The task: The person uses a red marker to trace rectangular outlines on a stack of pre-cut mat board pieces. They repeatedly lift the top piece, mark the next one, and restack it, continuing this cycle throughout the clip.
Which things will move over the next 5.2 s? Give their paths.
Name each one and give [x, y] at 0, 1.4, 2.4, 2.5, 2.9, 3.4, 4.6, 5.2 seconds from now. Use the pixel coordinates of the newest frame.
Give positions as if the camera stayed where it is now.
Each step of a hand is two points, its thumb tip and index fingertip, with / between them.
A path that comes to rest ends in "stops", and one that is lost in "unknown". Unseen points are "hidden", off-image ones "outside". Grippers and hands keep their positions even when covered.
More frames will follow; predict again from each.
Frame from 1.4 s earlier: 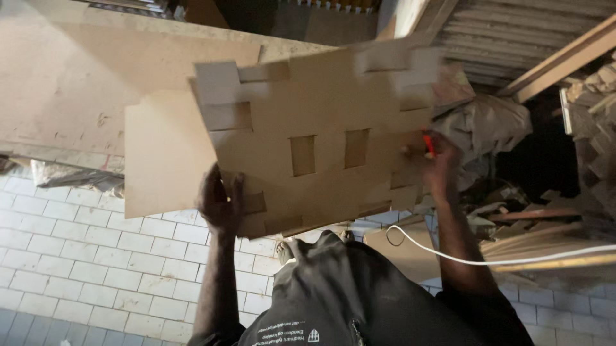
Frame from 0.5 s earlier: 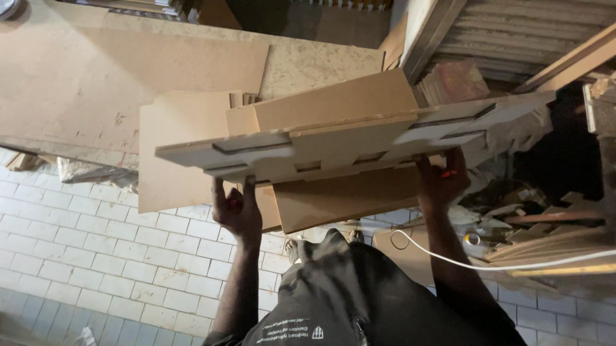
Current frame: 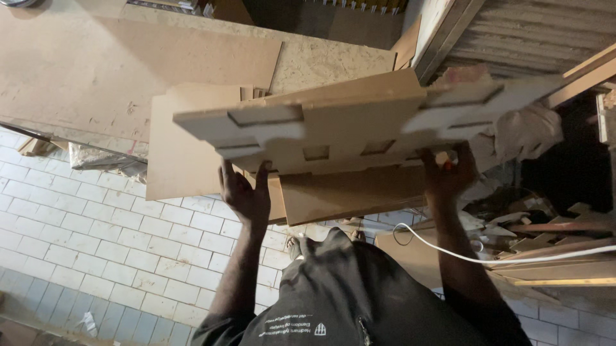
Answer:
brown template board with rectangular cutouts: [348, 136] [329, 156] [324, 154] [326, 155] stops
red marker pencil: [448, 165] [285, 105] [290, 88] [284, 85] [261, 128] [262, 133] [286, 103] [272, 108]
left hand: [268, 162]/[225, 149] [285, 176]/[261, 174] [282, 176]/[260, 171] [282, 176]/[260, 171] stops
right hand: [422, 149]/[446, 145] [276, 104]/[275, 106] [277, 85]/[291, 92] [270, 88]/[280, 89] [255, 133]/[253, 130] [256, 136]/[257, 140] [272, 103]/[274, 106] [255, 104]/[257, 111]

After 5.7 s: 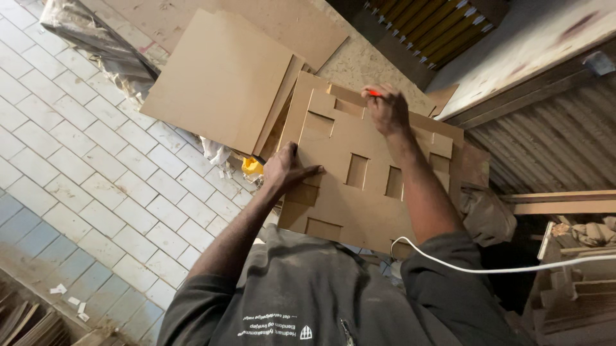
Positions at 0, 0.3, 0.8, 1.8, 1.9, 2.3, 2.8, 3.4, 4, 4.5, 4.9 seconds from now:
red marker pencil: [374, 93] [386, 123] [332, 197] [327, 188] [329, 175] [335, 226] [327, 232] [381, 197] [382, 180] [369, 183] [408, 181]
left hand: [322, 170]/[296, 155] [320, 171]/[295, 157] [320, 171]/[299, 157] [321, 169]/[301, 155] [321, 169]/[300, 156] [321, 173]/[297, 155] [319, 175]/[294, 151] [319, 174]/[294, 142] [320, 174]/[304, 141] [320, 174]/[319, 148] [333, 181]/[337, 167]
right hand: [361, 86]/[362, 86] [387, 117]/[372, 118] [327, 199]/[322, 195] [320, 188]/[324, 192] [320, 177]/[325, 180] [329, 226]/[326, 222] [319, 236]/[323, 231] [379, 193]/[370, 194] [375, 173]/[374, 180] [361, 175]/[356, 182] [403, 176]/[395, 180]

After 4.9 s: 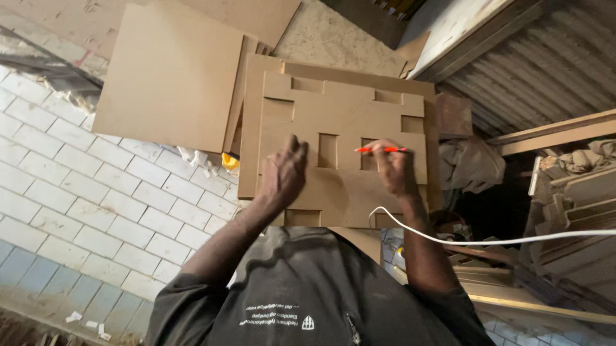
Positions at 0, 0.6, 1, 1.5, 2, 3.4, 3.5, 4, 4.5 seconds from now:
red marker pencil: [381, 149] [395, 157] [386, 146] [396, 147] [403, 98] [426, 124] [432, 127] [427, 190] [419, 198]
left hand: [305, 163]/[306, 149] [349, 189]/[347, 166] stops
right hand: [375, 144]/[368, 150] [388, 151]/[390, 158] [379, 143]/[373, 145] [393, 144]/[390, 141] [396, 83]/[386, 89] [422, 117]/[413, 123] [430, 117]/[421, 126] [428, 185]/[416, 188] [418, 195]/[412, 196]

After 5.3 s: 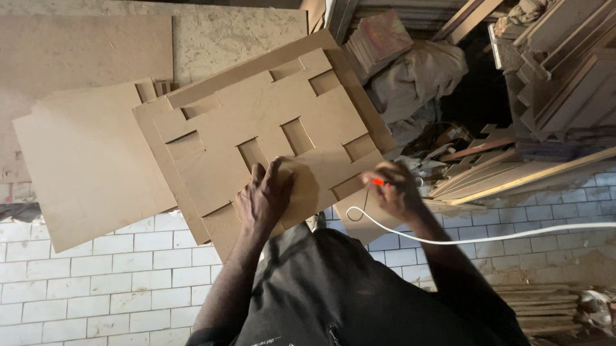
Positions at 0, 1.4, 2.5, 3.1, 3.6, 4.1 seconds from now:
brown template board with rectangular cutouts: [274, 149] [274, 148] [272, 124] [283, 124] [280, 132] [266, 155]
red marker pencil: [379, 182] [322, 168] [319, 153] [373, 102] [370, 106] [358, 128]
plain brown mat board: hidden [267, 148] [73, 155] [100, 164] stops
plain brown mat board: hidden hidden [270, 129] [270, 129] [281, 134] [266, 157]
left hand: [292, 178]/[280, 159] [187, 181]/[196, 185] [49, 241]/[66, 232] [120, 187]/[115, 197] [221, 170]/[195, 166] [190, 183]/[180, 196]
right hand: [364, 180]/[364, 179] [331, 211]/[306, 164] [317, 195]/[301, 147] [343, 126]/[360, 98] [345, 125]/[367, 108] [333, 145]/[353, 128]

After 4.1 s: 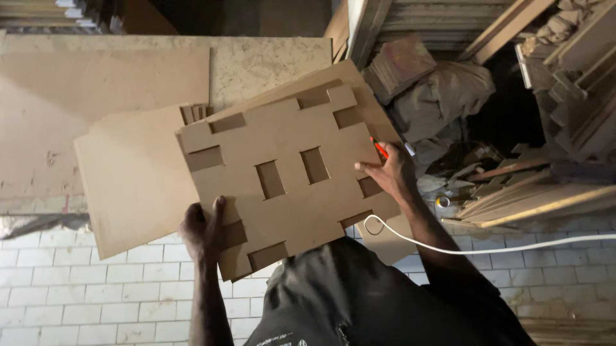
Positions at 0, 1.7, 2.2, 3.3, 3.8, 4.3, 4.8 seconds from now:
brown template board with rectangular cutouts: [292, 175] [294, 158] [317, 140] [318, 167] [315, 165] [307, 167] [306, 168]
red marker pencil: [380, 150] [399, 157] [413, 156] [389, 119] [255, 128] [239, 130] [239, 105]
plain brown mat board: [292, 177] [292, 155] [316, 136] [318, 166] [316, 165] [308, 166] [307, 167]
right hand: [356, 166]/[375, 150] [376, 153]/[398, 139] [384, 150]/[407, 137] [379, 128]/[388, 124] [245, 127]/[244, 128] [224, 128]/[230, 133] [226, 109]/[238, 111]

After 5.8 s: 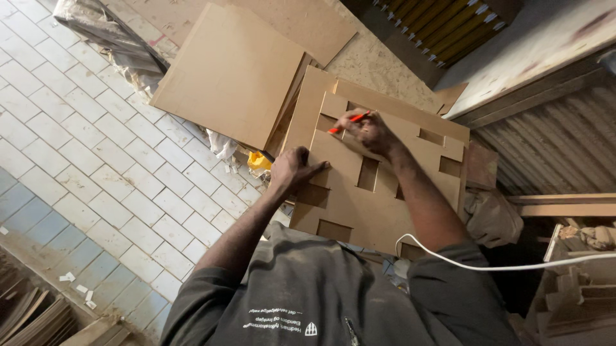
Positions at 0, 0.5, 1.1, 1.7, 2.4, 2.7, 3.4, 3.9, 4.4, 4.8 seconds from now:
red marker pencil: [349, 122] [357, 130] [342, 195] [332, 187] [334, 247] [336, 234] [392, 181] [392, 183] [378, 178] [389, 184]
right hand: [339, 119]/[337, 126] [346, 134]/[348, 137] [328, 194]/[329, 192] [325, 189]/[329, 193] [322, 245]/[323, 242] [332, 232]/[332, 230] [389, 177]/[381, 178] [384, 174]/[382, 179] [373, 173]/[368, 180] [388, 180]/[380, 185]

